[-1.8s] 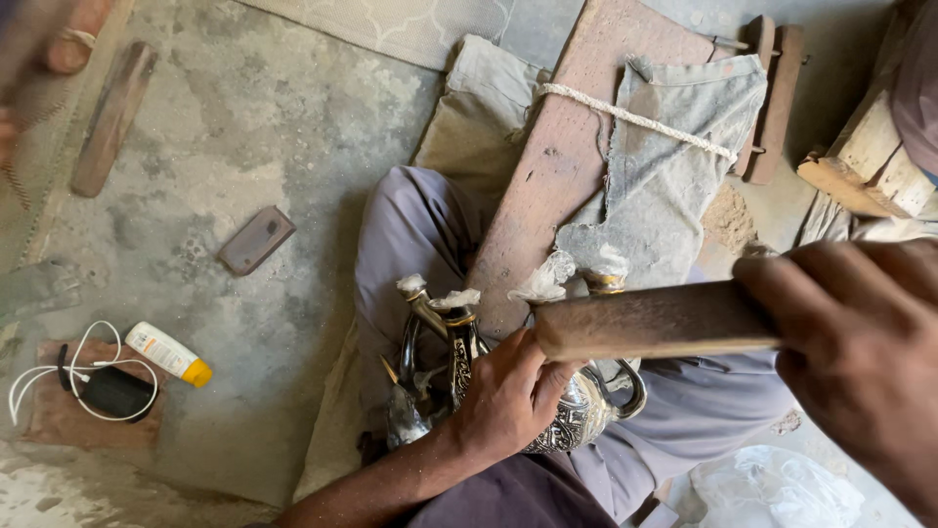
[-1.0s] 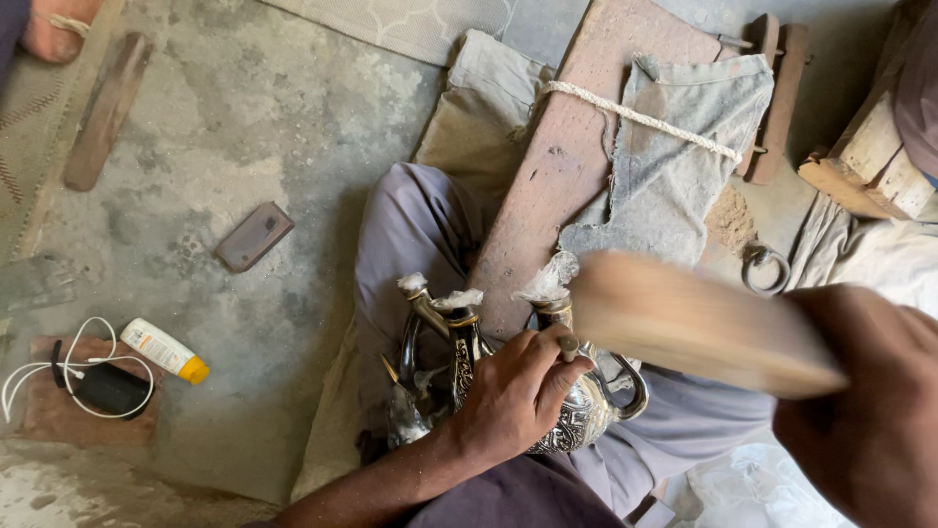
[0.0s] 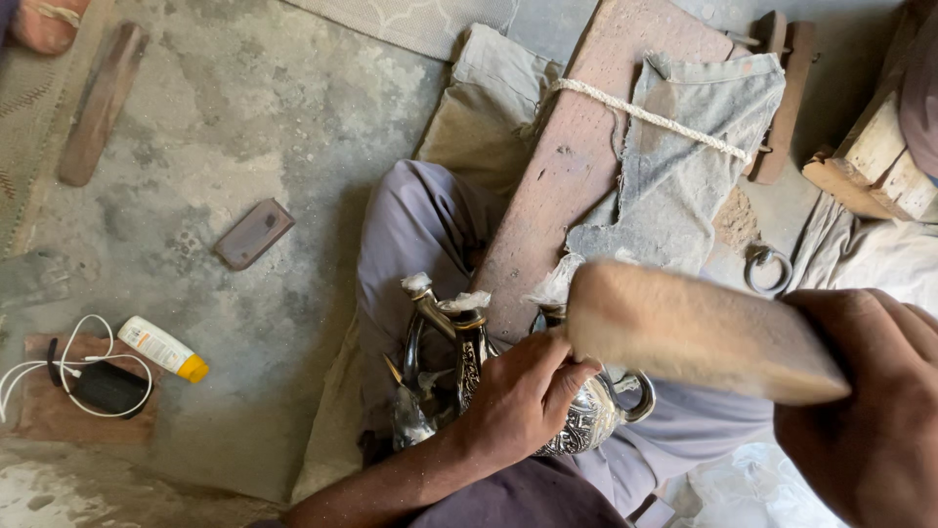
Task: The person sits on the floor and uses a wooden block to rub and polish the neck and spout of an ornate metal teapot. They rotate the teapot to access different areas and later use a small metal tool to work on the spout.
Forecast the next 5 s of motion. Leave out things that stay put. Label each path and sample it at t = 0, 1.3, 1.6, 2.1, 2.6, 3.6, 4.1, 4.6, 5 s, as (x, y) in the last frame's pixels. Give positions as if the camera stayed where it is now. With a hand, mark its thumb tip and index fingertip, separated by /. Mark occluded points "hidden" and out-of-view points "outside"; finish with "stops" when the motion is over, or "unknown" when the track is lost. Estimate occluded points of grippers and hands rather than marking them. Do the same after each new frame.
flat wooden mallet block: (711, 334) (739, 334) (755, 313) (710, 393) (598, 429) (888, 311) (758, 278) (809, 259) (787, 266)
thin metal chisel with wooden handle: hidden (615, 339) (619, 336) (399, 321) (399, 367) (619, 291) (611, 289) stops
left hand: (590, 369)/(586, 344) (612, 364)/(615, 328) (616, 369)/(612, 337) (422, 340)/(403, 328) (421, 384)/(412, 357) (621, 321)/(623, 272) (615, 322)/(615, 275) (607, 320)/(610, 278) (602, 323)/(611, 276)
right hand: (796, 367)/(776, 308) (822, 370)/(819, 325) (814, 382)/(815, 341) (664, 427)/(698, 427) (575, 425)/(599, 399) (773, 396)/(848, 351) (846, 348)/(856, 279) (770, 340)/(813, 287) (774, 327)/(815, 265)

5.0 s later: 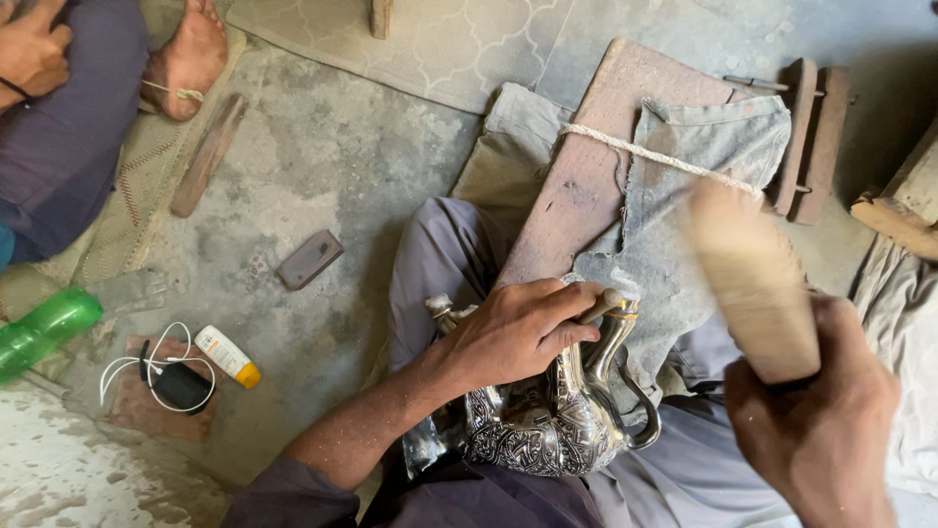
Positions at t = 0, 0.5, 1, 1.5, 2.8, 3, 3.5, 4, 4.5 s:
ornate engraved metal elephant figurine (teapot-like): (542, 431) (542, 431) (542, 431) (542, 431) (536, 435) (574, 442) (678, 277) (665, 267) (712, 302)
flat wooden mallet block: (755, 286) (654, 300) (714, 286) (728, 279) (601, 472) stops
thin metal chisel with wooden handle: (598, 309) (583, 318) (590, 314) (582, 318) (401, 388) (375, 374) (514, 238) (494, 223) (652, 523)
left hand: (593, 343)/(603, 299) (591, 340)/(598, 303) (583, 343)/(590, 309) (578, 345)/(578, 316) (400, 404)/(415, 410) (379, 395)/(395, 411) (514, 241)/(522, 271) (495, 235)/(512, 255) outside
right hand: (748, 346)/(786, 286) (760, 366)/(767, 313) (716, 353)/(755, 300) (715, 343)/(762, 290) (610, 469)/(586, 417) (610, 497)/(635, 426) (719, 261)/(783, 240) (821, 316)/(866, 290) outside/(645, 472)

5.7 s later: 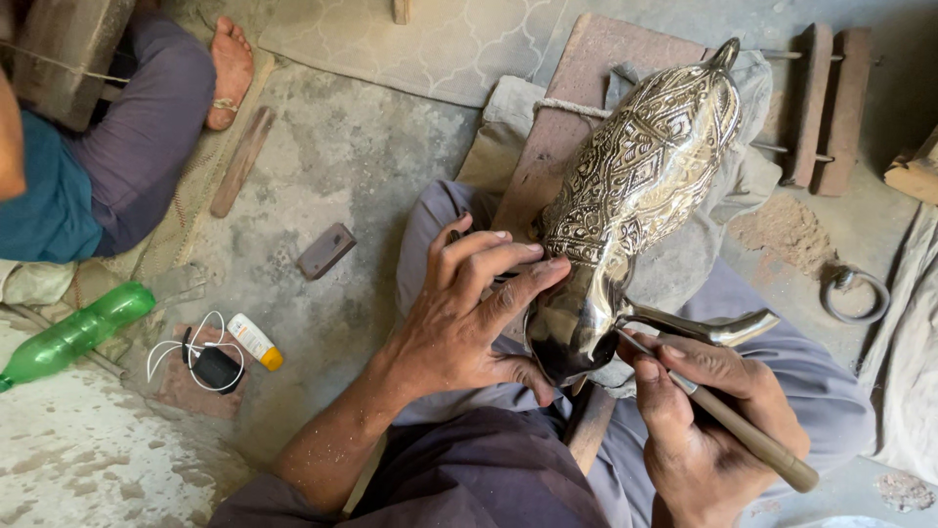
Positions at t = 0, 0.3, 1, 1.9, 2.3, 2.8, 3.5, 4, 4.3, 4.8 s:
ornate engraved metal elephant figurine (teapot-like): (627, 202) (624, 206) (617, 233) (607, 241) (612, 246) (597, 223) (607, 151) stops
thin metal chisel with wooden handle: (718, 411) (716, 415) (691, 438) (665, 447) (664, 448) (676, 380) (654, 304) (658, 310) (655, 315) (661, 367)
left hand: (549, 415)/(561, 270) (552, 413)/(562, 269) (552, 413)/(558, 275) (548, 416)/(556, 276) (552, 415)/(557, 273) (499, 255)/(503, 211) (482, 121)/(494, 133) (484, 112)/(494, 124) (486, 113)/(500, 121) (491, 117)/(500, 120)
right hand: (652, 362)/(673, 367) (648, 368)/(665, 374) (638, 382)/(656, 390) (603, 401)/(625, 394) (601, 405)/(621, 397) (633, 361)/(646, 358) (589, 284)/(616, 287) (584, 296)/(612, 304) (579, 310)/(606, 310) (593, 335)/(618, 337)

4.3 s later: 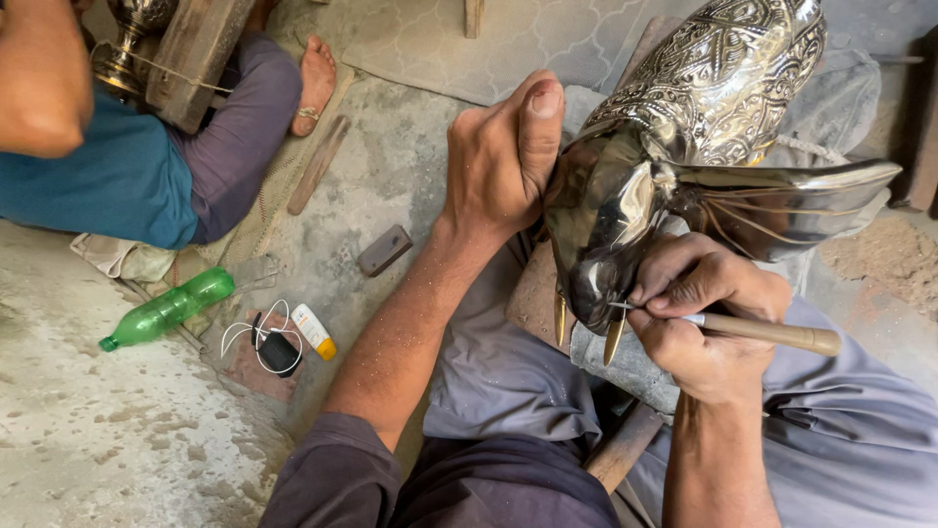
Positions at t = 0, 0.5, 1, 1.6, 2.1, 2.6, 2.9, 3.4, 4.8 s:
ornate engraved metal elephant figurine (teapot-like): (680, 135) (676, 138) (670, 163) (669, 149) (671, 188) (672, 179) (670, 186) (677, 189) (681, 165)
thin metal chisel with wooden handle: (728, 324) (733, 384) (671, 436) (723, 448) (800, 418) (798, 397) (780, 420) (768, 434) (800, 427)
left hand: (545, 93)/(560, 107) (549, 96)/(561, 106) (568, 109)/(572, 123) (581, 127)/(575, 135) (591, 227)/(566, 235) (589, 228)/(563, 237) (585, 227)/(563, 237) (578, 223)/(567, 233) (593, 114)/(578, 133)
right hand: (638, 313)/(669, 314) (651, 341)/(682, 347) (641, 364)/(663, 389) (655, 372)/(683, 385) (705, 347)/(734, 342) (696, 345)/(720, 335) (692, 362)/(718, 349) (683, 374)/(706, 375) (695, 368)/(727, 371)

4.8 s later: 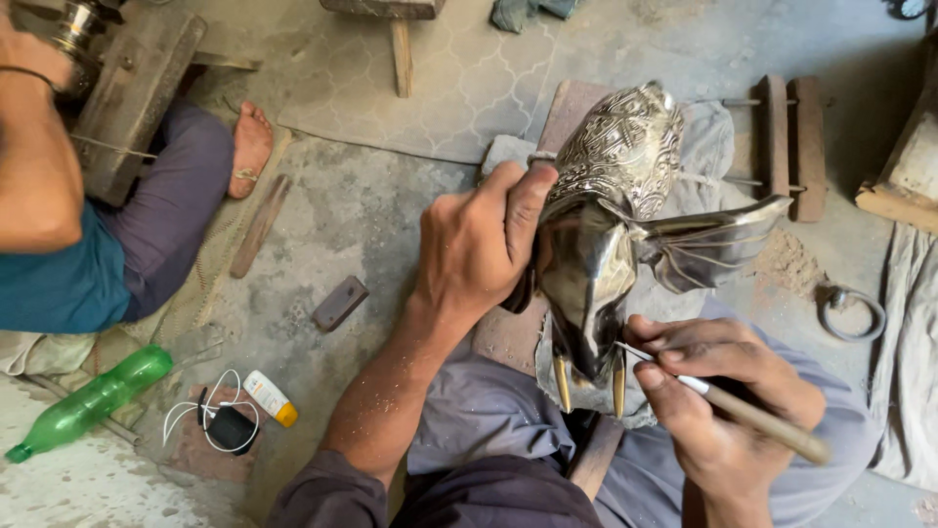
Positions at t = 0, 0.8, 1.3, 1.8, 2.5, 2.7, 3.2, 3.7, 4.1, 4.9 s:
ornate engraved metal elephant figurine (teapot-like): (608, 213) (581, 212) (569, 192) (568, 187) (569, 186) (571, 183) (570, 189) (571, 188) (567, 185) (565, 174)
thin metal chisel with wooden handle: (724, 400) (806, 328) (700, 324) (683, 299) (679, 294) (666, 305) (669, 325) (673, 319) (653, 406) (624, 395)
left hand: (539, 180)/(526, 192) (510, 180)/(513, 185) (500, 133)/(510, 144) (500, 131)/(513, 140) (494, 129)/(505, 131) (490, 126)/(502, 137) (489, 132)/(501, 142) (490, 124)/(497, 131) (470, 110)/(479, 123) (475, 113)/(492, 117)
right hand: (644, 369)/(667, 367) (843, 325)/(771, 275) (619, 292)/(642, 285) (605, 267)/(641, 267) (599, 283)/(613, 279) (614, 301)/(627, 291) (603, 318)/(624, 318) (624, 322)/(639, 314) (615, 348)/(629, 352) (586, 341)/(607, 351)

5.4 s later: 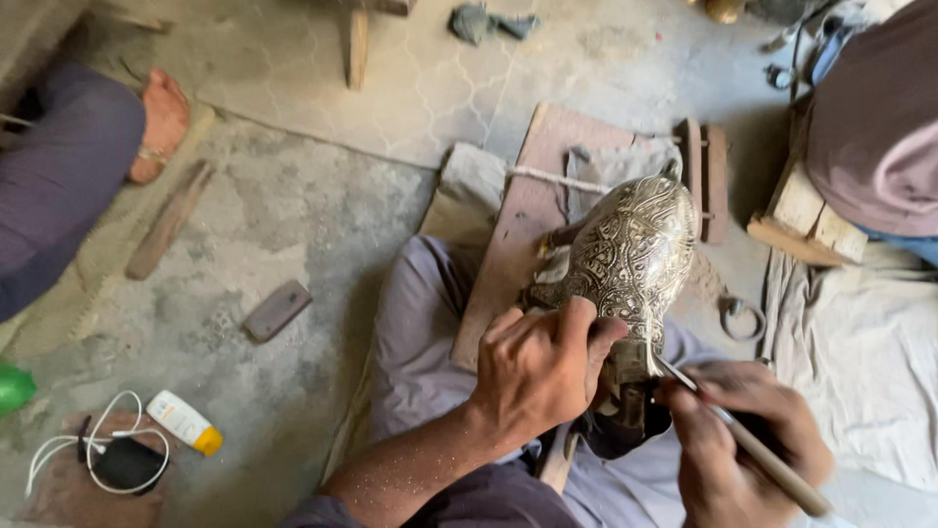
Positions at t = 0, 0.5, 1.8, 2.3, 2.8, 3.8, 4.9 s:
ornate engraved metal elephant figurine (teapot-like): (627, 286) (613, 291) (665, 314) (695, 325) (752, 341) (740, 338) (737, 333)
thin metal chisel with wooden handle: (740, 434) (699, 459) outside outside outside outside outside
left hand: (618, 331)/(579, 331) (574, 354)/(551, 353) (668, 395)/(623, 388) (736, 289)/(657, 311) (806, 343)/(712, 344) (804, 354)/(712, 355) (805, 365)/(712, 361)
right hand: (693, 401)/(710, 402) (646, 427)/(669, 423) (699, 490)/(726, 508) (818, 516)/(839, 525) (863, 493)/(884, 508) (796, 488)/(814, 509) (793, 513)/(823, 519)

